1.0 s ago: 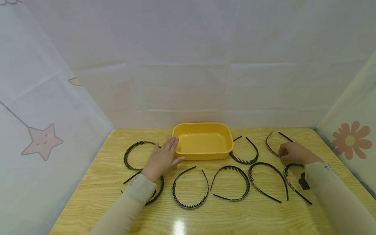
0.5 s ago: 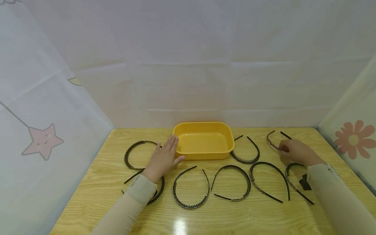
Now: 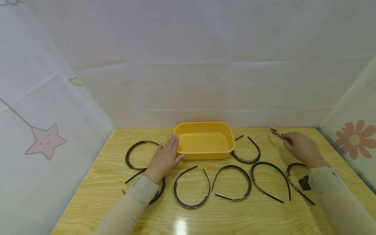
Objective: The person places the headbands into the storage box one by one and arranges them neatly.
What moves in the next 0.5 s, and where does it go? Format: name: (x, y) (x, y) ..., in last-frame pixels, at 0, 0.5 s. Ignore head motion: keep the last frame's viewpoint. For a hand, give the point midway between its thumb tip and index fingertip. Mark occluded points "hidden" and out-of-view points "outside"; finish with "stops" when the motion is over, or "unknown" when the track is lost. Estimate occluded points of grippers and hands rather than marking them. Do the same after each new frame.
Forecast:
right hand: (278, 141) (280, 131)

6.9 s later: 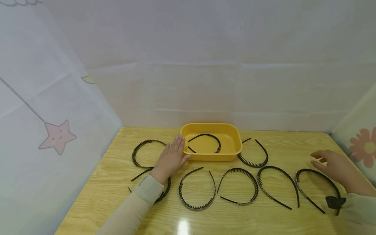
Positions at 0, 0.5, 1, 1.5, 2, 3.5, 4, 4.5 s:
black toothed headband: (318, 189) (318, 189) (318, 189) (318, 188) (315, 180) (282, 150) (263, 142) (248, 135)
right hand: (305, 160) (312, 173) (316, 175) (317, 174) (322, 169) (294, 146) (276, 137) (259, 131)

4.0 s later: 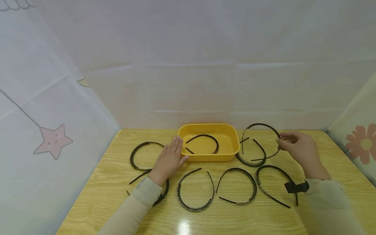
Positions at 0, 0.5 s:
black toothed headband: (261, 142) (245, 135)
right hand: (274, 136) (257, 130)

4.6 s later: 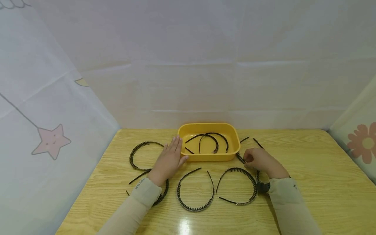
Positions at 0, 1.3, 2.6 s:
black toothed headband: (250, 152) (253, 138) (254, 125)
right hand: (239, 163) (250, 142) (260, 127)

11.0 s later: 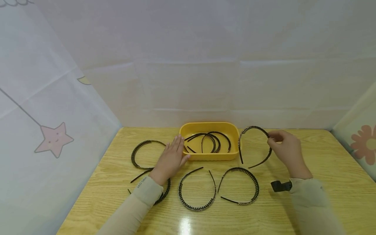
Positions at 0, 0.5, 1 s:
black toothed headband: (256, 146) (240, 138) (223, 134)
right hand: (264, 136) (252, 130) (233, 128)

